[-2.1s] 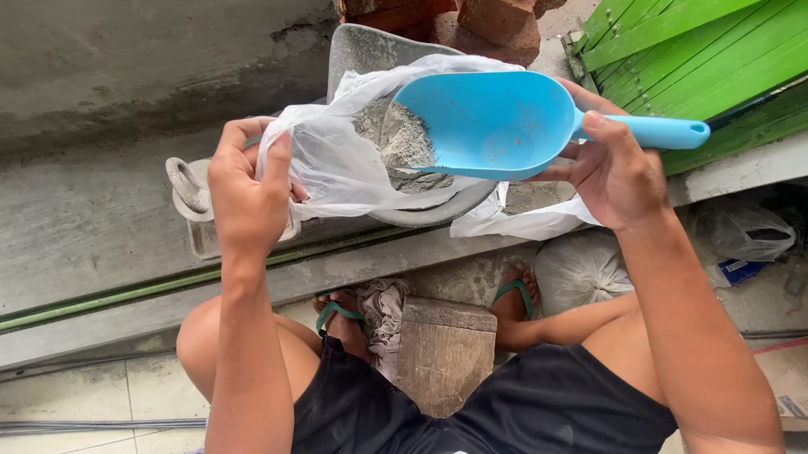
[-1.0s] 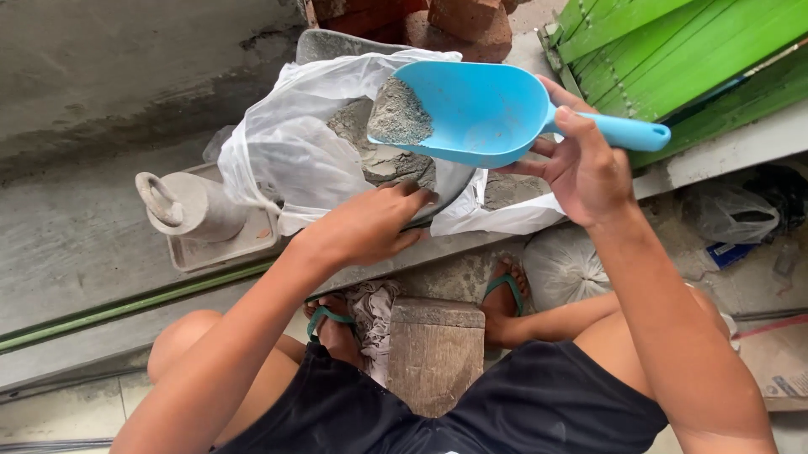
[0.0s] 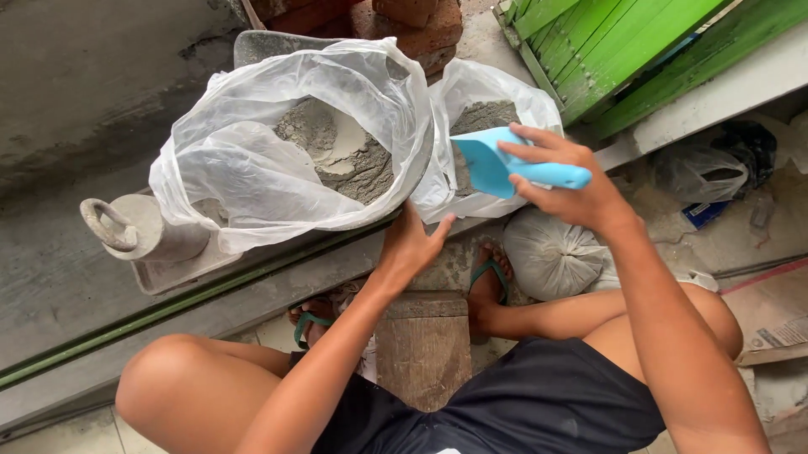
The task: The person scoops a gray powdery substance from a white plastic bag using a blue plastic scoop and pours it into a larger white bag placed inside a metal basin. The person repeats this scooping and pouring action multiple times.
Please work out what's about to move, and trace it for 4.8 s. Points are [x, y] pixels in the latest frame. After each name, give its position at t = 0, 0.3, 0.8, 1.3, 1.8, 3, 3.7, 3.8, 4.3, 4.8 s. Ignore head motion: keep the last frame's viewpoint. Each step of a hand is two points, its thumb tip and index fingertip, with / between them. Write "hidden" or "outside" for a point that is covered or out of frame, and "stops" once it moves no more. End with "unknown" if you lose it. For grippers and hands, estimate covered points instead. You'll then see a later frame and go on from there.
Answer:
blue plastic scoop: [505, 161] [510, 158] [480, 163] [515, 163] [605, 156] [453, 146] [373, 109] [364, 108] [348, 136] [533, 59]
small white plastic bag: [490, 132] [488, 137] [491, 140] [498, 145] [429, 205] stops
left hand: [455, 212]/[421, 204] [441, 203]/[434, 211] [447, 206]/[438, 206] [435, 202]/[439, 212] [364, 139]/[321, 116] [251, 145]/[295, 39] [251, 242]/[267, 244] [253, 254]/[268, 262] [201, 186]/[210, 218] [425, 214]/[423, 192]
right hand: [512, 178]/[500, 143] [511, 172]/[506, 141] [483, 172]/[494, 150] [543, 174]/[546, 160] [654, 182]/[650, 156] [526, 144]/[505, 109] [407, 109]/[404, 72] [394, 114]/[393, 74] [363, 160]/[341, 121] [637, 81]/[623, 37]

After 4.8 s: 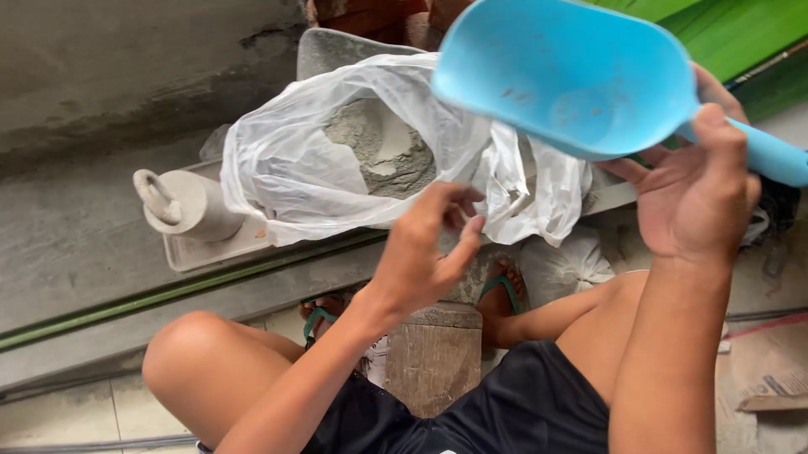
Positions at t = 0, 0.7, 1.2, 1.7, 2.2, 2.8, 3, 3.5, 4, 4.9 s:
blue plastic scoop: [600, 86] [551, 190] [542, 179] [538, 181] [615, 180] [521, 147] [473, 137] [452, 97] [452, 101] [404, 186]
large white plastic bag: [351, 149] [351, 149] [351, 149] [351, 149] [351, 149] [351, 149] [340, 145] [337, 133] [341, 145] [349, 168]
small white plastic bag: [530, 183] [546, 154] [534, 159] [548, 150] [518, 170] stops
left hand: [479, 220]/[478, 200] [486, 201]/[493, 170] [490, 193]/[495, 158] [487, 183]/[501, 140] [491, 235]/[498, 182] [291, 148]/[200, 84] [253, 126]/[253, 129] [389, 237]/[370, 169] [322, 172]/[216, 122] [393, 107]/[405, 97]
right hand: [707, 117]/[689, 76] [568, 192]/[574, 172] [550, 186]/[561, 172] [566, 193]/[568, 184] [678, 203]/[669, 187] [614, 151]/[568, 133] [542, 135]/[522, 118] [502, 91]/[496, 75] [502, 96]/[494, 75] [424, 224]/[402, 206]

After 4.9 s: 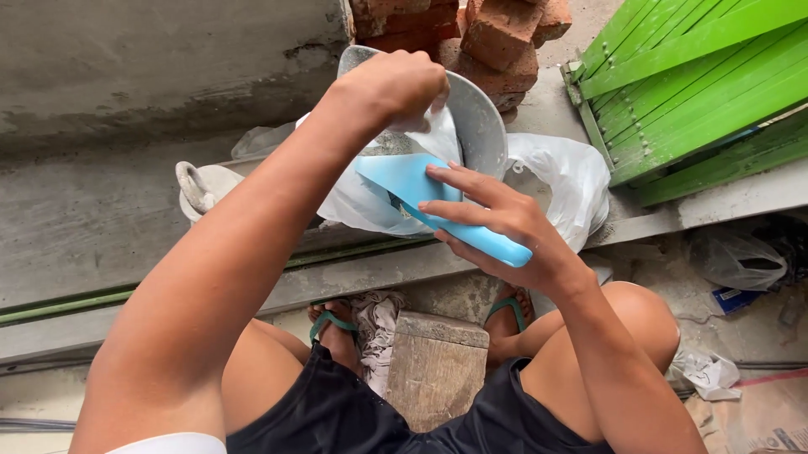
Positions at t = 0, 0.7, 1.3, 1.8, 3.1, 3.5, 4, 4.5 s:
blue plastic scoop: [427, 195] [439, 187] [429, 145] [442, 133] [441, 161] [479, 139] [675, 125] [584, 223]
large white plastic bag: [372, 177] [404, 172] [387, 140] [378, 149] [392, 171] [378, 144] stops
left hand: [420, 124]/[432, 115] [551, 34]/[546, 27] [322, 88]/[303, 118] [321, 156]/[324, 180] [352, 152]/[342, 150] [334, 164]/[287, 114] [506, 293]/[506, 278] [547, 159]/[550, 148]
right hand: [442, 234]/[423, 214] [441, 220]/[428, 196] [441, 176]/[437, 135] [448, 153]/[449, 108] [449, 173]/[453, 123] [502, 168]/[514, 112] [772, 176]/[754, 144] [602, 237]/[618, 228]

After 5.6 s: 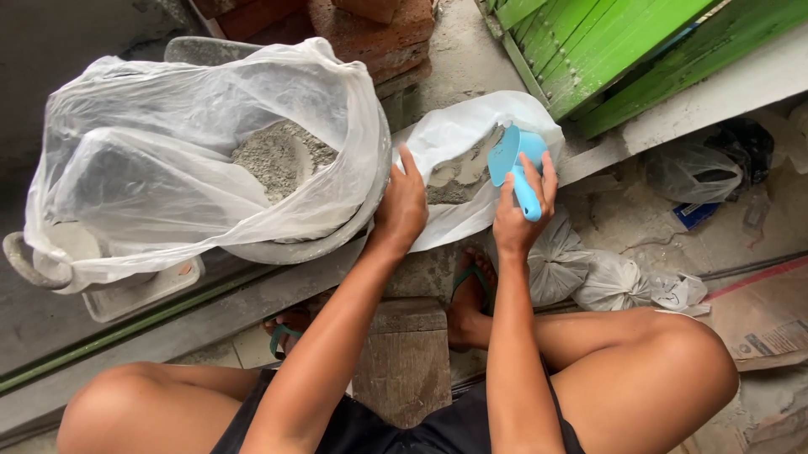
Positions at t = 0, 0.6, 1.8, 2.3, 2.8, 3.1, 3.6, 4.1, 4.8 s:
blue plastic scoop: [518, 161] [485, 147] [567, 160] [368, 88] [317, 120] [331, 127] [341, 161] [335, 129] [338, 113]
large white plastic bag: [215, 158] [215, 158] [215, 158] [215, 158] [211, 198] [207, 224] [237, 195] [219, 194] [174, 208]
small white plastic bag: [470, 164] [476, 160] [457, 198] [417, 223] stops
left hand: [420, 198]/[400, 149] [433, 155]/[414, 119] [430, 216]/[395, 159] [13, 220]/outside [122, 267]/[116, 308] [237, 22]/[214, 10] [309, 64]/[301, 83] [167, 250]/[110, 252] [81, 200]/[115, 222]
right hand: [512, 175]/[524, 155] [495, 158]/[503, 144] [652, 207]/[640, 177] [476, 95]/[460, 50] [374, 99]/[369, 74] [384, 110]/[378, 85] [398, 141]/[386, 116] [386, 117]/[384, 96] [394, 102]/[401, 76]

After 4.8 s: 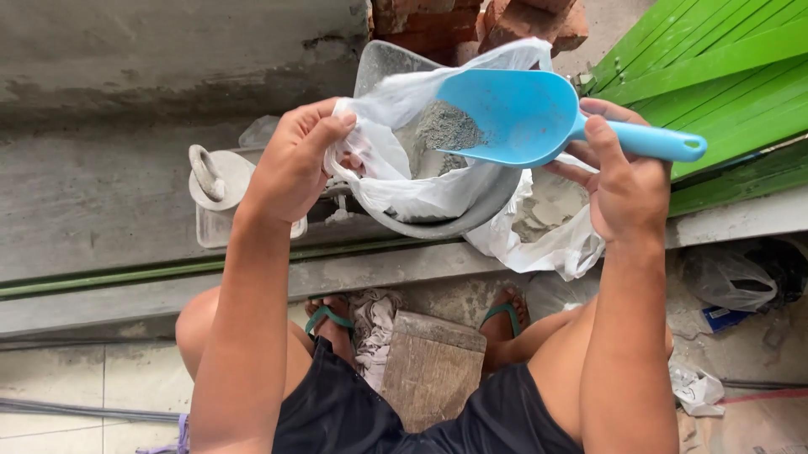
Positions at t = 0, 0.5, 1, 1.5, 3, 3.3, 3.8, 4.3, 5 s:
blue plastic scoop: [530, 119] [518, 121] [477, 137] [484, 135] [691, 123] [667, 206] [567, 217] [552, 216] [590, 228]
small white plastic bag: [537, 217] [537, 217] [537, 217] [537, 217] [537, 217] [537, 217] [584, 198] [589, 194] [577, 208]
left hand: [353, 120]/[362, 144] [331, 118]/[335, 146] [373, 215]/[401, 180] [393, 189]/[333, 148] [372, 262]/[368, 271] [512, 275]/[472, 232] [529, 229]/[514, 217] [529, 231]/[530, 229] [530, 221]/[509, 211]
right hand: [591, 120]/[588, 106] [581, 121]/[574, 102] [490, 149]/[488, 112] [489, 149]/[490, 114] [791, 180]/[762, 150] [718, 225]/[726, 212] [569, 226]/[576, 214] [573, 227]/[578, 219] [629, 255]/[627, 244]

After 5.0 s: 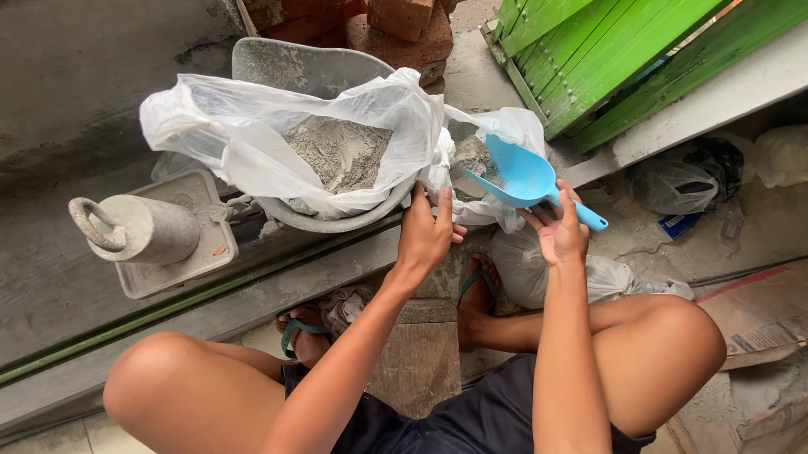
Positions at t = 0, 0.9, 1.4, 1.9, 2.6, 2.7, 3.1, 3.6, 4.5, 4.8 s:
blue plastic scoop: [524, 177] [592, 116] [410, 101] [412, 130] [392, 144] [392, 135] [394, 116] [405, 107] [399, 111] [395, 110]
large white plastic bag: [306, 145] [306, 145] [280, 162] [286, 170] [339, 142] [336, 136] [306, 153] [305, 142] [294, 146] [288, 147]
small white plastic bag: [486, 164] [456, 196] stops
left hand: [445, 188]/[429, 183] [449, 261]/[431, 229] [219, 173]/[229, 194] [207, 206]/[209, 213] [376, 28]/[358, 52] [359, 17]/[357, 25] [226, 201]/[235, 191] [191, 137]/[215, 142] [188, 147]/[216, 144] [191, 147]/[216, 143]
right hand: [565, 193]/[562, 182] [690, 146]/[665, 129] [513, 96]/[481, 85] [476, 110]/[464, 95] [442, 123]/[428, 112] [443, 121]/[432, 109] [447, 100]/[440, 92] [464, 91]/[457, 93] [453, 96]/[447, 99] [451, 99]/[445, 99]

